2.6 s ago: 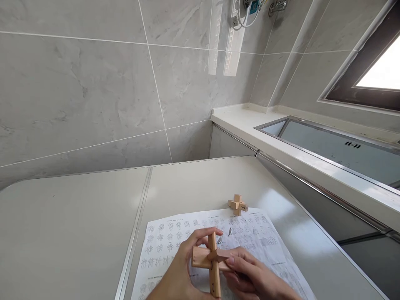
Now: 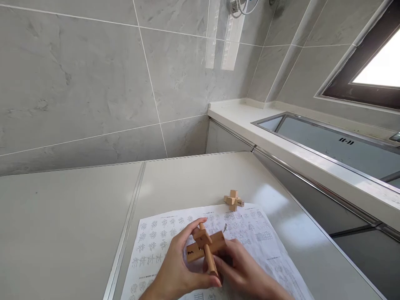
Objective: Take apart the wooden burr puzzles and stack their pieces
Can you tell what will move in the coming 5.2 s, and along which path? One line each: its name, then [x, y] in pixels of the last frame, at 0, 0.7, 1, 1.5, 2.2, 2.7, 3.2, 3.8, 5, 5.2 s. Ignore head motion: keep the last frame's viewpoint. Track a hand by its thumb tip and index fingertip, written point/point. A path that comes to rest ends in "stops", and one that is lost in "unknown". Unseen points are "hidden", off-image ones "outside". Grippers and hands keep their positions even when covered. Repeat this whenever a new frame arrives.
flat wooden puzzle piece marked 1: [202, 239] [210, 221] [216, 229] [214, 230] [208, 237] [209, 242] [217, 249] stops
flat wooden puzzle piece with oval slot, marked 2: [208, 252] [213, 230] [219, 241] [217, 237] [193, 205] [204, 216] [213, 235] [221, 235] [221, 229] [219, 230]
flat wooden puzzle piece marked 3: [206, 247] [206, 229] [210, 235] [208, 235] [190, 209] [198, 219] [208, 234] [206, 234] [178, 222] [178, 223]
left hand: [222, 290]/[206, 220] [195, 229]/[197, 230] [200, 233]/[200, 234] [199, 232]/[199, 235] [185, 218]/[192, 210] [190, 223]/[197, 214] [197, 232]/[204, 230] [197, 230]/[202, 230] [164, 223]/[168, 223] [172, 226]/[172, 226]
right hand: [207, 257]/[211, 269] [212, 241]/[208, 246] [209, 269]/[216, 211] [216, 264]/[209, 227] [212, 237]/[213, 245] [210, 240]/[211, 248] [226, 264]/[219, 208] [215, 264]/[217, 211] [216, 249]/[217, 210] [215, 250]/[216, 211]

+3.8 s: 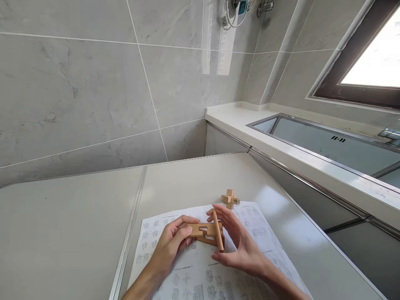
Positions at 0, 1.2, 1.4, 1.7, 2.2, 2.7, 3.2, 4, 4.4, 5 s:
flat wooden puzzle piece marked 1: [209, 238] [209, 238] [209, 238] [209, 238] [209, 238] [209, 238] [203, 255] [192, 261] [168, 234] [161, 231]
flat wooden puzzle piece with oval slot, marked 2: [217, 230] [219, 226] [217, 227] [211, 241] [208, 249] [207, 255] [214, 254] [198, 256] [173, 226] [165, 222]
flat wooden puzzle piece marked 3: [204, 230] [179, 221] [178, 221] [185, 231] [185, 240] [184, 240] [185, 266] [183, 273] [162, 242] [153, 238]
left hand: [195, 226]/[200, 227] [165, 222]/[169, 222] [173, 224]/[173, 224] [182, 241]/[183, 229] [183, 251]/[190, 231] [187, 245]/[191, 221] [194, 283]/[202, 232] [202, 278]/[205, 230] [177, 232]/[176, 216] [172, 227]/[169, 212]
right hand: [212, 256]/[213, 209] [213, 244]/[214, 209] [212, 245]/[213, 210] [208, 267]/[204, 220] [208, 278]/[200, 226] [206, 295]/[196, 232] [217, 285]/[197, 232] [207, 282]/[193, 235] [213, 260]/[199, 241] [211, 248]/[202, 242]

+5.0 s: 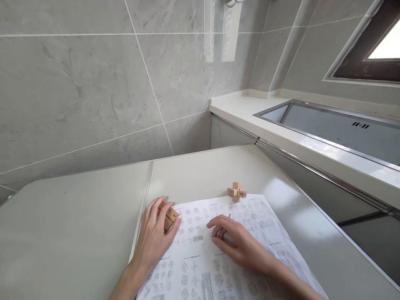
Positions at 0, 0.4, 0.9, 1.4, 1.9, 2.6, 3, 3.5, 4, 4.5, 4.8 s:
flat wooden puzzle piece marked 1: [167, 223] [160, 218] stops
pale wooden block with wide notch: [236, 193] [236, 193] [236, 193] [221, 202] [200, 248] [201, 264] [204, 260] [198, 250] [195, 240] [201, 251] [196, 238]
pale notched wooden block with marked end: [239, 193] [239, 193] [239, 193] [224, 204] [201, 239] [205, 258] [206, 251] [209, 246] [208, 233] [203, 230] [203, 230]
pale notched wooden block: [233, 193] [233, 193] [233, 193] [218, 201] [197, 242] [199, 254] [198, 248] [195, 236] [194, 231] [201, 241] [209, 224]
left hand: [178, 218]/[175, 204] [212, 264]/[220, 251] [213, 257]/[218, 259] [210, 246]/[211, 236] [207, 270]/[207, 230] outside/[209, 247] [219, 285]/[203, 246] [211, 266]/[201, 233] [205, 252]/[198, 225] [212, 274]/[207, 231] [209, 250]/[198, 222]
right hand: [216, 239]/[207, 233] [222, 214]/[220, 217] [239, 198]/[241, 188] [232, 202]/[229, 210] [212, 243]/[208, 241] [199, 269]/[203, 272] [214, 258]/[210, 254] [212, 256]/[204, 241] [216, 241]/[208, 226] [207, 247]/[207, 254] [216, 227]/[213, 235]

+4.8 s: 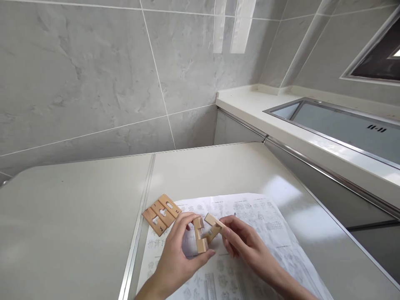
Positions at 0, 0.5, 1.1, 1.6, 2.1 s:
pale wooden block with wide notch: [200, 236] [211, 253] [207, 243] [200, 252] [185, 244]
pale notched wooden block with marked end: [212, 235] [212, 235] [212, 235] [206, 249] [191, 241]
pale notched wooden block: [215, 223] [225, 225] [227, 220] [212, 242] hidden
left hand: [214, 249]/[202, 220] [228, 283]/[215, 238] [220, 263]/[212, 229] [222, 269]/[215, 224] [192, 236]/[199, 221]
right hand: [223, 226]/[218, 234] [229, 215]/[237, 234] [227, 222]/[238, 236] [216, 242]/[218, 256] [217, 241]/[212, 245]

